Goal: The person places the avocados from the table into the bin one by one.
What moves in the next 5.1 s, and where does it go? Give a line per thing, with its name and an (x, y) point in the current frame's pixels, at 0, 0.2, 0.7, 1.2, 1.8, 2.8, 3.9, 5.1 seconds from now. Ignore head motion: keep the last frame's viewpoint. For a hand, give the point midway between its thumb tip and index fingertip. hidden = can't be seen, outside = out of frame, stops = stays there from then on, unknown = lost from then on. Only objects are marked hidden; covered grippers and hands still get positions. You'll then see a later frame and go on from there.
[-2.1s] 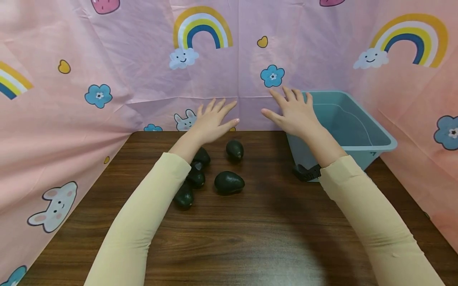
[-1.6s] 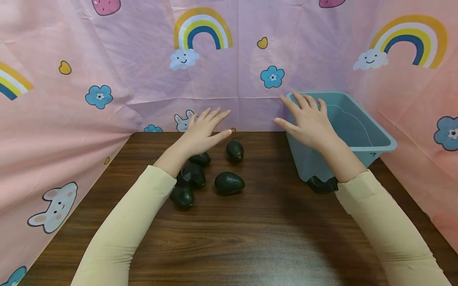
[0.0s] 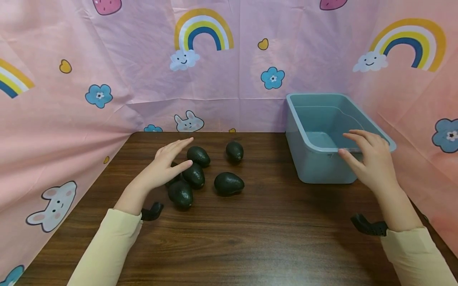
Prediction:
left hand: (185, 150) (182, 153) (171, 154) (164, 157) (163, 160) (163, 164) (163, 169) (156, 167)
right hand: (332, 142) (336, 145) (338, 151) (339, 154) (336, 152) stops

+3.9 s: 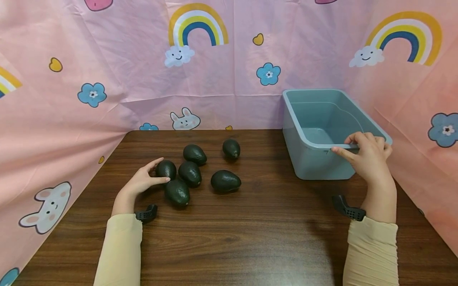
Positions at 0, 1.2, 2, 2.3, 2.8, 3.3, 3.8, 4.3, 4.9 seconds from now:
dark green avocado: (165, 171) (159, 170) (159, 163) (161, 161) (170, 157) (184, 155) (196, 156) (207, 156) (220, 153)
left hand: (159, 168) (152, 166) (153, 159) (154, 156) (164, 152) (177, 151) (191, 152) (201, 152) (214, 148)

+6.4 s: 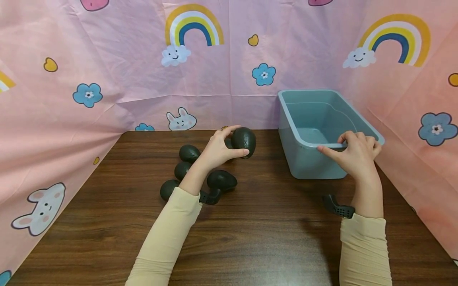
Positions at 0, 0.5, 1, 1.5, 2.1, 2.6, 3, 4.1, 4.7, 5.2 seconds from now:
dark green avocado: (244, 142) (255, 141) (263, 138) (273, 136) (281, 133) (291, 127) (298, 124) (310, 123) (310, 128) (312, 133)
left hand: (238, 138) (249, 137) (257, 134) (266, 132) (275, 129) (284, 124) (292, 119) (304, 118) (304, 125) (305, 127)

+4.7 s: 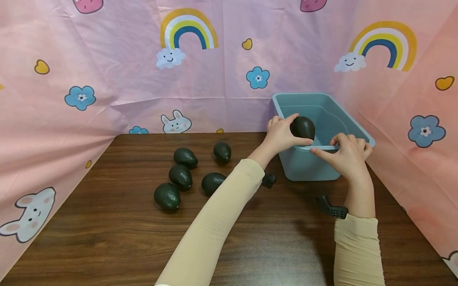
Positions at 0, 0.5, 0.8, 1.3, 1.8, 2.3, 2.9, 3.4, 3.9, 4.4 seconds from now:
dark green avocado: (303, 130) (304, 135) (305, 138) (307, 143) stops

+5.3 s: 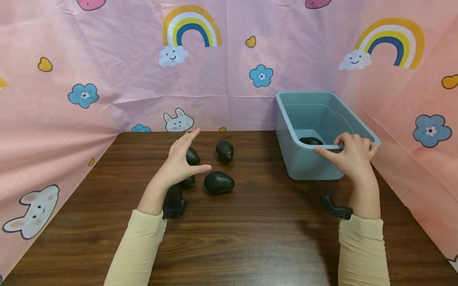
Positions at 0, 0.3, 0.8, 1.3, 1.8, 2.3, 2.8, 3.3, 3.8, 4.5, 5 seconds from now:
left hand: (198, 148) (194, 151) (185, 160) (174, 171) (169, 178) (166, 183) (165, 188) (166, 191) (166, 193) (165, 190) (165, 185)

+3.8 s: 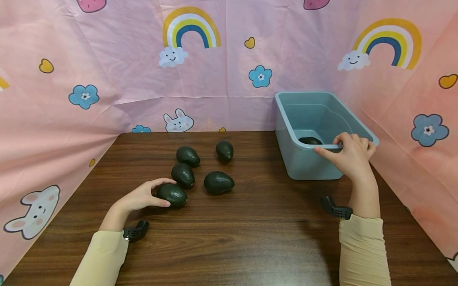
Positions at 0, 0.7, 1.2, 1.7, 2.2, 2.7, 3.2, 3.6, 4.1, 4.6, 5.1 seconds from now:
dark green avocado: (172, 195) (170, 192) (169, 187) (174, 183) (180, 181) (185, 179) (193, 172) (204, 168) (218, 165) (227, 161) (239, 155)
left hand: (166, 193) (165, 190) (165, 185) (170, 181) (176, 180) (182, 177) (191, 171) (201, 166) (214, 163) (223, 159) (235, 153)

